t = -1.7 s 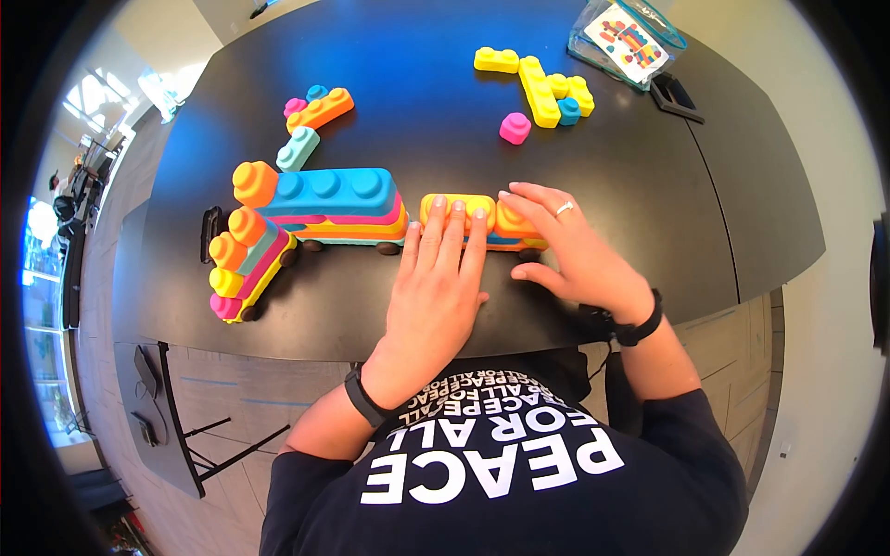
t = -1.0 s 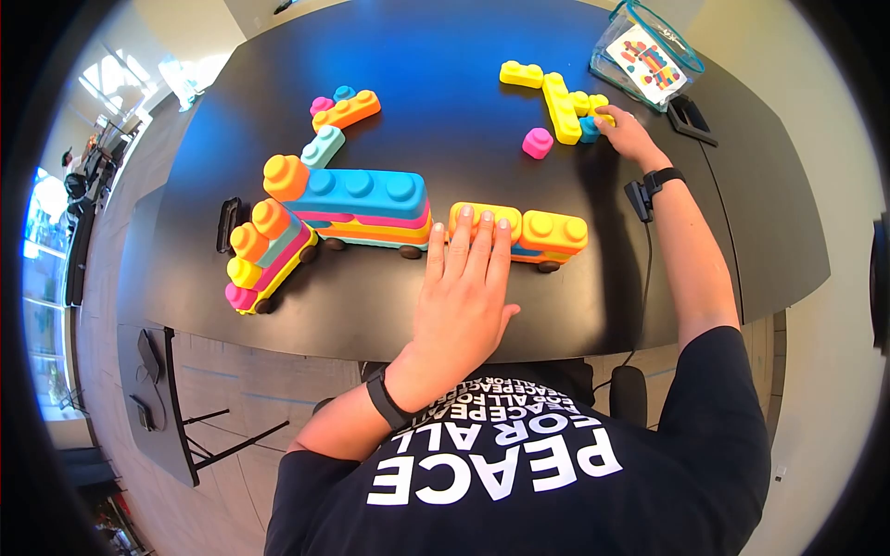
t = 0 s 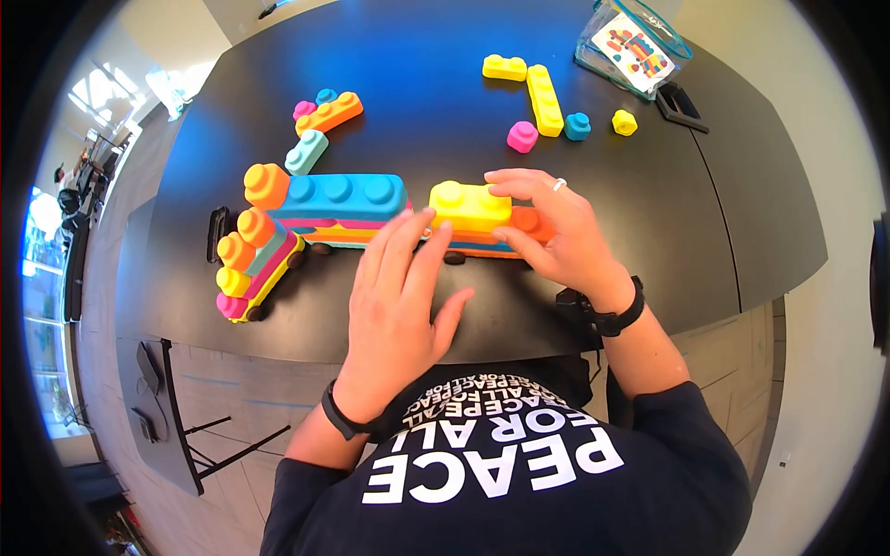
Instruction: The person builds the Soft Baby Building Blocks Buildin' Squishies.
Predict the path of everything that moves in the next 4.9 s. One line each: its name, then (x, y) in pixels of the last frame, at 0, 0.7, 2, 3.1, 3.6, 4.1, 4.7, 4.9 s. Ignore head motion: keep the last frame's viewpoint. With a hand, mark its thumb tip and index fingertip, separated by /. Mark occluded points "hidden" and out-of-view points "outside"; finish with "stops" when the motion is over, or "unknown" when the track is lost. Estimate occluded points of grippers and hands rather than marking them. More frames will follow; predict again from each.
yellow single-stud block: (624, 122) (624, 122) (639, 126) (534, 207) (530, 217) stops
left hand: (455, 293)/(446, 224) (454, 269)/(452, 203) (454, 275)/(453, 204) unknown
right hand: (501, 230)/(495, 191) (498, 242)/(495, 209) (628, 137)/(636, 126) (516, 234)/(524, 185) (512, 245)/(516, 197) (511, 243)/(515, 197) (570, 165)/(576, 112) (580, 144)/(574, 106)

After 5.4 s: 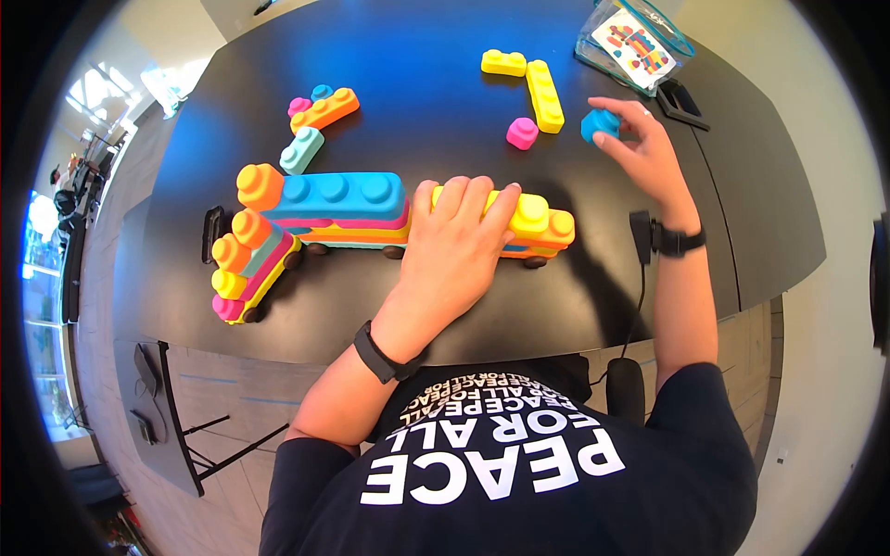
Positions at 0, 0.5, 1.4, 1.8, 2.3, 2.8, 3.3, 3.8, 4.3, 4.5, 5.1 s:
blue single-stud block: (599, 126) (571, 212) (576, 224) stops
long yellow four-stud block: (545, 96) (545, 96) (545, 96) (546, 95) (576, 116) (519, 190) (519, 188) (516, 189) stops
left hand: (500, 234)/(513, 190) (504, 235)/(517, 190) (504, 235)/(516, 192) (505, 236)/(515, 191) (507, 237)/(521, 176) (460, 226)/(495, 133) (466, 222)/(495, 138) (470, 220)/(480, 159) stops
right hand: (596, 139)/(590, 104) (560, 234)/(560, 187) (574, 201)/(570, 150) (541, 137)/(540, 101) (612, 122)/(607, 116) (585, 188)/(576, 170) (537, 240)/(571, 165) (536, 234)/(571, 162) (537, 234)/(568, 185) (554, 221)/(570, 185) (564, 203)/(554, 171)

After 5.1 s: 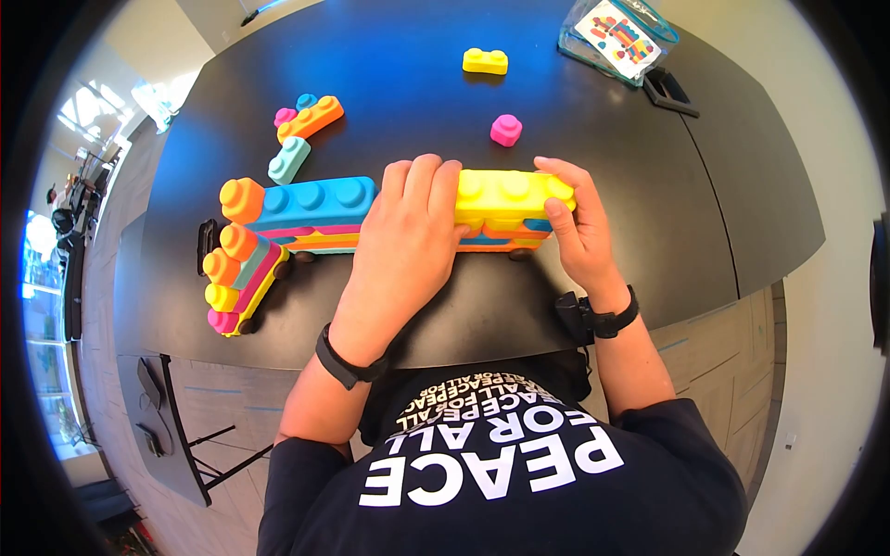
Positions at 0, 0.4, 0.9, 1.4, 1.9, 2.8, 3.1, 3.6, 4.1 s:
long yellow four-stud block: (491, 195) (497, 195) (498, 197) (496, 197) (497, 194) (505, 212) stops
pale mint two-stud block: (288, 160) (288, 160) (288, 160) (271, 158) (243, 34) (490, 184) (491, 182) stops
pink single-stud block: (506, 129) (506, 129) (506, 129) (506, 129) (506, 129) (506, 129) (519, 133) (575, 140) (565, 186)
left hand: (454, 227)/(457, 164) (457, 235)/(462, 154) (219, 167)/(243, 142) (260, 187)/(274, 168) (224, 68)/(221, 37) (461, 204)/(484, 167) (486, 201)/(489, 167) (480, 196)/(483, 163) (488, 196)/(493, 164)
right hand: (545, 200)/(535, 167) (552, 201)/(545, 171) (566, 201)/(557, 171) (559, 198)/(549, 168) (548, 202)/(544, 171) (557, 173)/(536, 145) (525, 160)/(509, 131) (583, 143)/(570, 121) (549, 209)/(542, 164)

